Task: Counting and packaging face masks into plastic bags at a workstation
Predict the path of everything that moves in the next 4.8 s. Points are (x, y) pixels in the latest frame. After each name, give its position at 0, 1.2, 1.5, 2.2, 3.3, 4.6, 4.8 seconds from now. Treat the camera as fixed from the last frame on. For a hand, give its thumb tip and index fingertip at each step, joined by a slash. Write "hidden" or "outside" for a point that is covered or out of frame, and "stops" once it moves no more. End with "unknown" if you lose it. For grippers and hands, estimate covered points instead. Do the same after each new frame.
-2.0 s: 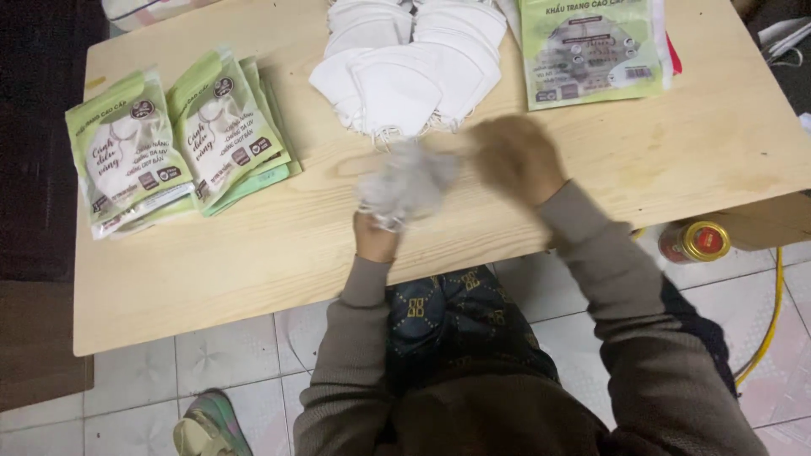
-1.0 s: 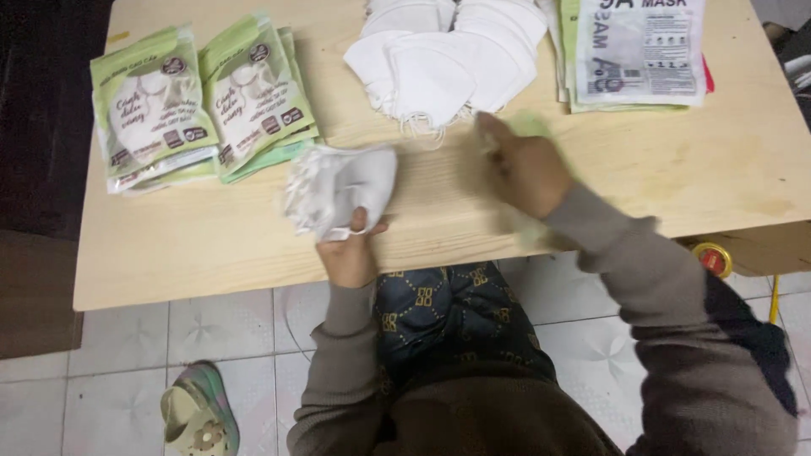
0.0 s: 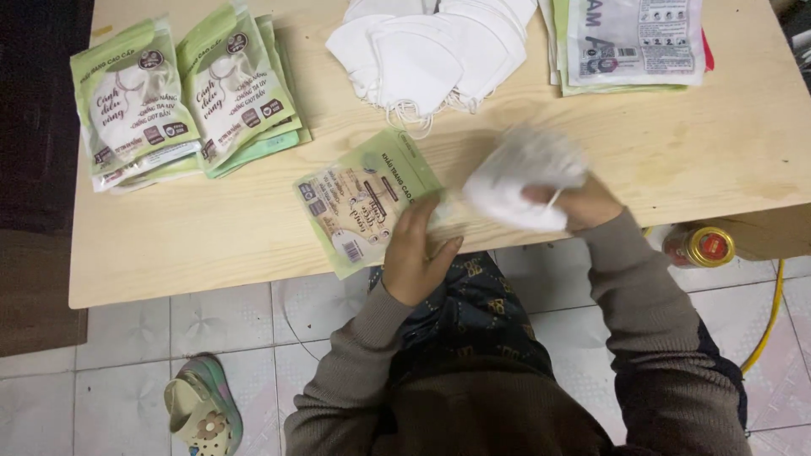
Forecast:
bundle of white face masks: (525, 180) (550, 152) (469, 194) (446, 198) (436, 216) (384, 205) (383, 206)
green plastic mask bag: (370, 200) (365, 199) (374, 205) (379, 209) (393, 204) stops
left hand: (462, 235)/(438, 191) (404, 217)/(397, 179) (417, 223)/(411, 198) (399, 211)/(397, 196) (412, 209)/(409, 195) (451, 269)/(437, 223) (438, 258)/(436, 225)
right hand: (523, 193)/(525, 156) (542, 159)/(555, 121) (465, 204)/(464, 161) (442, 208)/(439, 195) (438, 229)/(426, 210) (438, 202)/(428, 195) (438, 189)/(434, 180)

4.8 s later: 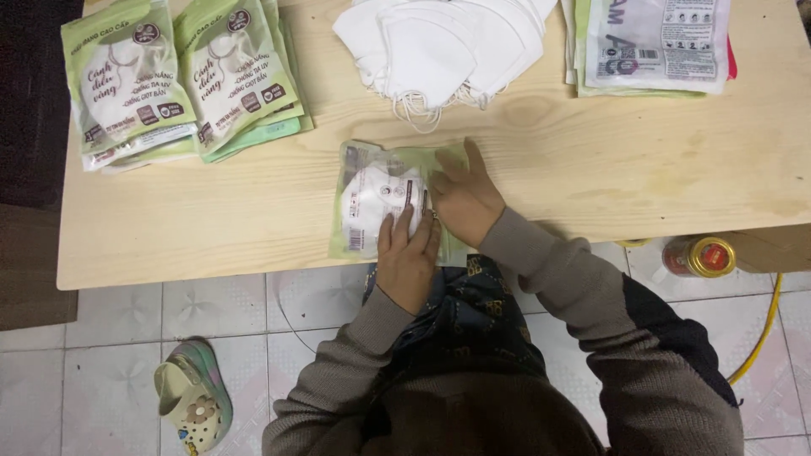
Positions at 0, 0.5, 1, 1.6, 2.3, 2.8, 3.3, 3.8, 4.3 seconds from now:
bundle of white face masks: (384, 200) (382, 200) (392, 184) (408, 157) (331, 39) hidden hidden hidden hidden
green plastic mask bag: (400, 203) (385, 206) (390, 215) (353, 138) outside outside stops
stack of white face masks: hidden hidden hidden hidden hidden (434, 53) (421, 73) (400, 113) (392, 113)
left hand: (437, 257)/(437, 223) (434, 241)/(435, 223) (363, 256)/(379, 237) (300, 197)/(291, 180) (348, 188)/(337, 175) (369, 135)/(362, 118) (362, 103)/(366, 92) (376, 99)/(379, 85) (366, 96)/(374, 89)
right hand: (441, 186)/(437, 176) (437, 199)/(430, 192) (456, 234)/(465, 149) (417, 177)/(424, 143) (334, 20)/outside (471, 58)/(477, 39) (442, 83)/(453, 54) (416, 105)/(420, 89) (431, 67)/(443, 25)

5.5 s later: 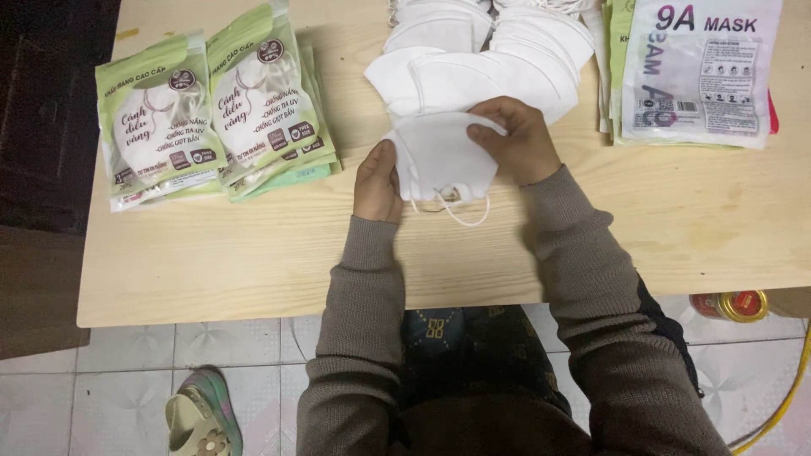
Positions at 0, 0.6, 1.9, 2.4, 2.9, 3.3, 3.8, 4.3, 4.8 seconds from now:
white folded face mask: hidden (466, 86) (464, 86) (496, 69) (437, 158) hidden hidden hidden hidden
white folded face mask: hidden hidden hidden hidden (461, 86) (457, 88) (458, 94) (438, 151) (434, 158)
right hand: (467, 129)/(471, 110) (458, 137)/(460, 121) (473, 107)/(486, 76) (530, 70)/(534, 76) (462, 141)/(464, 135) (473, 99)/(485, 80) (496, 80)/(497, 86) (467, 129)/(470, 122) (460, 139)/(462, 130)

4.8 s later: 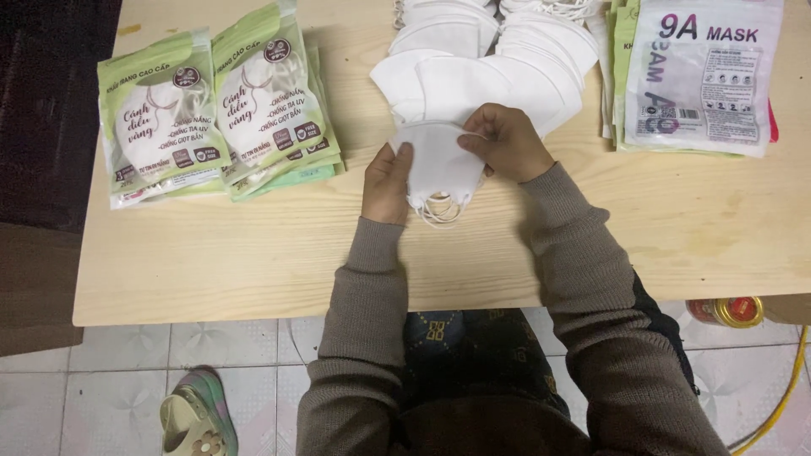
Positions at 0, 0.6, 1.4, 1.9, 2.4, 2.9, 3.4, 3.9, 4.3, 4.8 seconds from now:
stack of white face masks: (438, 162) (440, 162) (437, 172) (441, 164) (439, 170) (443, 166) (450, 167) (449, 171) (449, 179) (446, 177)
white folded face mask: (461, 89) (461, 93) (457, 144) (445, 158) hidden hidden hidden hidden hidden hidden
white folded face mask: hidden hidden hidden (514, 83) (514, 83) (514, 83) (507, 103) (521, 88) (468, 147) (468, 128)
left hand: (408, 142)/(412, 129) (406, 148)/(414, 136) (395, 145)/(408, 134) (405, 142)/(408, 130) (398, 141)/(404, 127) (413, 149)/(410, 131) (417, 157)/(407, 122) (419, 157)/(425, 142) (398, 144)/(421, 143) (407, 148)/(422, 141)
right hand: (465, 142)/(467, 132) (494, 94)/(498, 87) (492, 128)/(490, 118) (475, 140)/(475, 127) (484, 131)/(487, 120) (482, 120)/(480, 114) (533, 95)/(541, 93) (568, 68)/(578, 68) (494, 117)/(498, 115) (511, 105)/(517, 99)

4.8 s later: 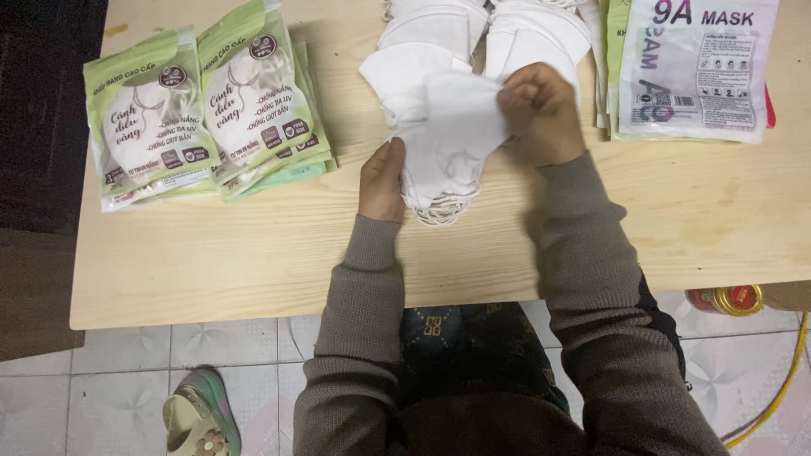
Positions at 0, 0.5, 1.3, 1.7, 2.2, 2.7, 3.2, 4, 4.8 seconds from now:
white folded face mask: (459, 120) (446, 161) hidden hidden hidden hidden hidden hidden hidden
white folded face mask: (408, 75) (408, 75) (407, 81) (410, 84) (450, 104) (444, 155) hidden hidden hidden
white folded face mask: hidden hidden hidden hidden hidden (424, 85) (424, 86) (449, 127) (444, 158)
left hand: (398, 142)/(413, 135) (407, 144)/(418, 138) (414, 145)/(421, 134) (419, 149)/(422, 135) (395, 140)/(409, 131) (401, 138)/(413, 125) (412, 144)/(420, 130) stops
right hand: (502, 96)/(508, 89) (462, 131)/(467, 131) (445, 58)/(448, 58) (433, 72)/(439, 57) (494, 80)/(502, 78) (476, 139)/(480, 129) (449, 92)/(462, 60) (482, 116)/(488, 89) (540, 85)/(564, 52)

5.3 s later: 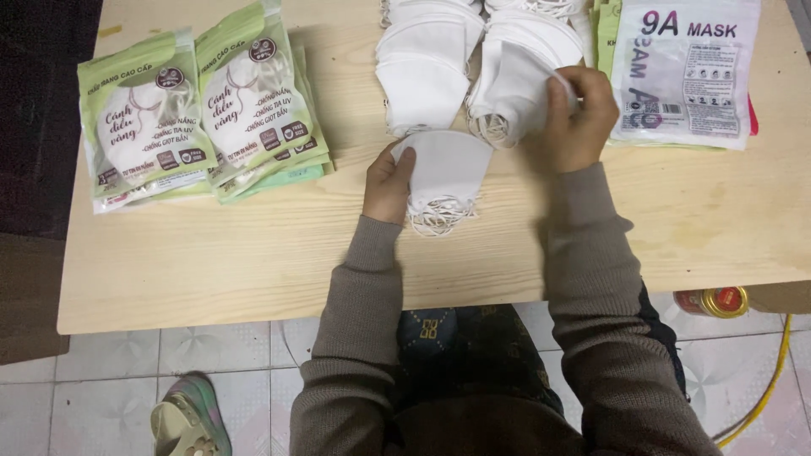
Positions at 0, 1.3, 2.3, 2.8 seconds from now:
white folded face mask: (520, 84) (446, 166) hidden hidden
white folded face mask: hidden (515, 79) (512, 102) (452, 162)
left hand: (411, 150)/(417, 136) (413, 153)/(389, 118) (412, 156)/(421, 145) (406, 152)/(414, 147)
right hand: (556, 80)/(557, 76) (524, 104)/(555, 68) (545, 94)/(562, 78) (470, 146)/(477, 131)

